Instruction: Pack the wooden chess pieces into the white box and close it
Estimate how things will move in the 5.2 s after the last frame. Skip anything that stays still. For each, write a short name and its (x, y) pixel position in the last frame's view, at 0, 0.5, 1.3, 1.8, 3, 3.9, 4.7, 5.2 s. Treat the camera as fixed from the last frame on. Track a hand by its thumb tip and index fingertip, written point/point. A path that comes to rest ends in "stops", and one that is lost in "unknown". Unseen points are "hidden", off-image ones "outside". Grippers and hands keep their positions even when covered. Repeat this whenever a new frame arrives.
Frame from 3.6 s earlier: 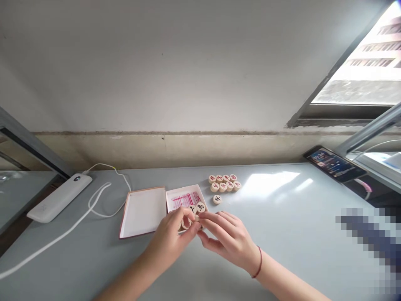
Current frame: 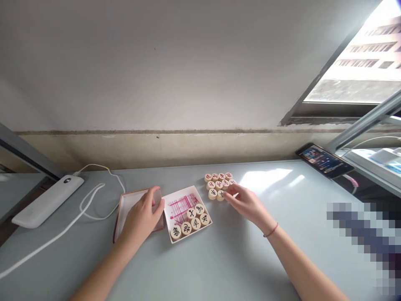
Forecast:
white box base: (187, 213) (187, 213) (183, 206) (184, 207) (184, 207) (184, 209) (185, 208) (186, 202)
round wooden chess piece: (191, 212) (191, 212) (191, 213) (201, 215) hidden hidden hidden hidden
left hand: (160, 200)/(159, 191) (162, 203)/(165, 195) (189, 211)/(187, 213) (197, 215)/(199, 212) (192, 216)/(194, 202) (161, 199)/(165, 191) (174, 200)/(179, 197) (197, 206)/(196, 210)
right hand: (224, 194)/(228, 199) (222, 198)/(231, 203) (198, 229)/(195, 201) (208, 211)/(207, 213) (228, 190)/(235, 201) (231, 196)/(242, 202) unknown

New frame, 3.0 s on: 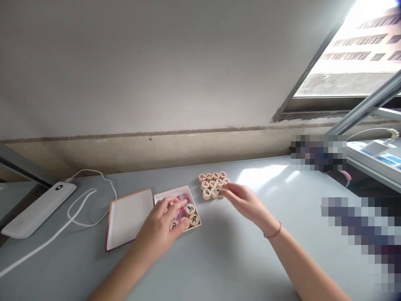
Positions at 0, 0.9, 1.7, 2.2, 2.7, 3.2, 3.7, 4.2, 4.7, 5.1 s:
round wooden chess piece: (190, 208) (190, 208) (190, 208) (193, 208) (197, 210) (235, 193) (231, 194) hidden hidden hidden
round wooden chess piece: hidden hidden hidden hidden hidden (196, 211) (205, 216) (233, 190) (230, 190) (229, 190)
left hand: (184, 218)/(186, 204) (155, 202)/(159, 193) (166, 202)/(172, 199) (191, 208)/(190, 212) (194, 213)/(196, 210) (196, 216)/(197, 212) (203, 222)/(205, 215) (198, 216)/(202, 212) (196, 213)/(201, 215) (158, 204)/(158, 194)

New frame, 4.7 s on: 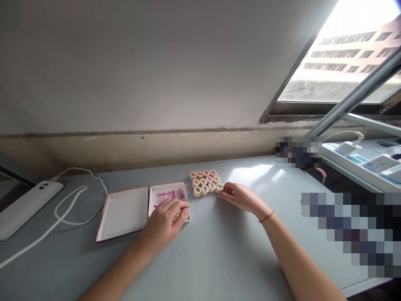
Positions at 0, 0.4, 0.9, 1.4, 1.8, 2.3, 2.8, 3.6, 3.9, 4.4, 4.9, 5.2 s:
round wooden chess piece: (153, 220) (153, 220) (152, 222) (153, 225) (158, 227) (194, 205) (196, 201) hidden hidden hidden hidden hidden
round wooden chess piece: hidden hidden hidden hidden (163, 235) (165, 225) (176, 239) (201, 203) (200, 201) stops
left hand: (185, 208)/(190, 211) (149, 201)/(150, 192) (157, 216)/(158, 214) (161, 229)/(159, 226) (168, 232)/(163, 231) (164, 230)/(169, 226) (176, 242)/(181, 231) (158, 222)/(167, 218) (158, 222)/(166, 218) (166, 230)/(167, 215) (166, 226)/(176, 219) (166, 225)/(176, 220)
right hand: (220, 192)/(227, 197) (220, 200)/(227, 204) (188, 224)/(186, 208) (190, 224)/(186, 208) (174, 239)/(170, 228) (200, 203)/(198, 202) (177, 238)/(179, 242) (201, 209)/(214, 214) (202, 206)/(212, 213) (196, 214)/(212, 220) (190, 220)/(203, 228) (190, 221)/(199, 233)

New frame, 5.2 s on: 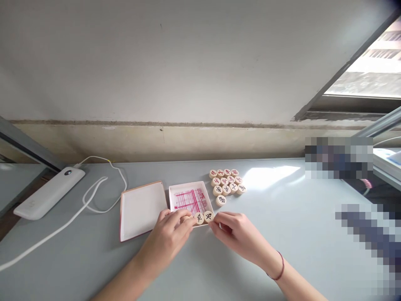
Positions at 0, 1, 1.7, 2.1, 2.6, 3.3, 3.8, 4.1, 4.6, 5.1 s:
round wooden chess piece: (190, 220) (231, 203) hidden hidden hidden hidden hidden hidden hidden hidden
round wooden chess piece: hidden (192, 226) (233, 203) (231, 202) (230, 197) stops
round wooden chess piece: (199, 218) (199, 218) (199, 218) (199, 218) (199, 218) (200, 219) (208, 225) (227, 218) (239, 203) (241, 202)
round wooden chess piece: hidden hidden hidden hidden hidden hidden (206, 231) (211, 235) (209, 234) (229, 217)
left hand: (188, 225)/(199, 221) (193, 233)/(196, 218) (198, 240)/(202, 224) (193, 234)/(201, 227) (191, 231)/(199, 219) (198, 224)/(208, 215) (206, 232)/(214, 223) (211, 240)/(217, 227) (211, 240)/(212, 228) (216, 245)/(217, 228)
right hand: (213, 223)/(223, 236) (232, 200)/(246, 212) (235, 201)/(240, 212) (235, 200)/(250, 211) (233, 205)/(244, 212) (220, 221)/(219, 219) (216, 227)/(210, 223) (232, 216)/(230, 222) (241, 198)/(252, 209) (231, 215)/(234, 228)

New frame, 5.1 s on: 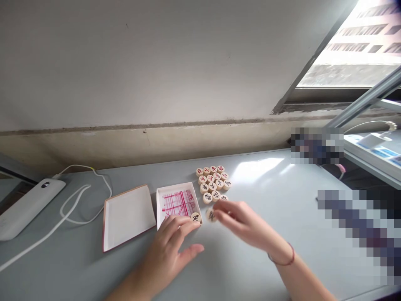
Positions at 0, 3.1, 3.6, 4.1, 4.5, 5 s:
round wooden chess piece: (211, 215) (224, 192) stops
round wooden chess piece: (195, 218) (198, 220) (194, 220) (187, 220) (193, 225) (232, 196)
round wooden chess piece: hidden hidden hidden (179, 223) (181, 234) (171, 234)
left hand: (199, 244)/(199, 227) (195, 228)/(201, 219) (199, 225)/(204, 215) (189, 225)/(192, 211) (189, 235)/(192, 216) (184, 231)/(183, 227)

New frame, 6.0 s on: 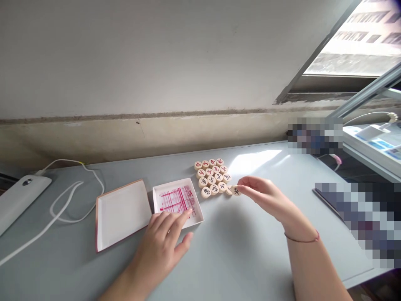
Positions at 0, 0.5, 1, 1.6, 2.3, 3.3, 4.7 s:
white box base: (177, 204) (177, 204) (177, 204) (176, 206) (174, 197) (176, 194) (176, 194)
folded red-lined chessboard sheet: (177, 202) (177, 202) (177, 202) (173, 211) (230, 226) (230, 218) (230, 218)
round wooden chess piece: (237, 191) (232, 191) (230, 186) stops
left hand: (188, 230)/(193, 213) (185, 229)/(193, 219) (177, 221)/(181, 216) (151, 214)/(158, 199) (150, 208)/(155, 210) (181, 263)/(169, 269) (182, 253)/(172, 264)
right hand: (234, 184)/(238, 194) (230, 193)/(244, 198) (232, 193)/(245, 199) (183, 196)/(180, 195) (232, 206)/(231, 195) (187, 259)/(194, 271) (188, 248)/(197, 257)

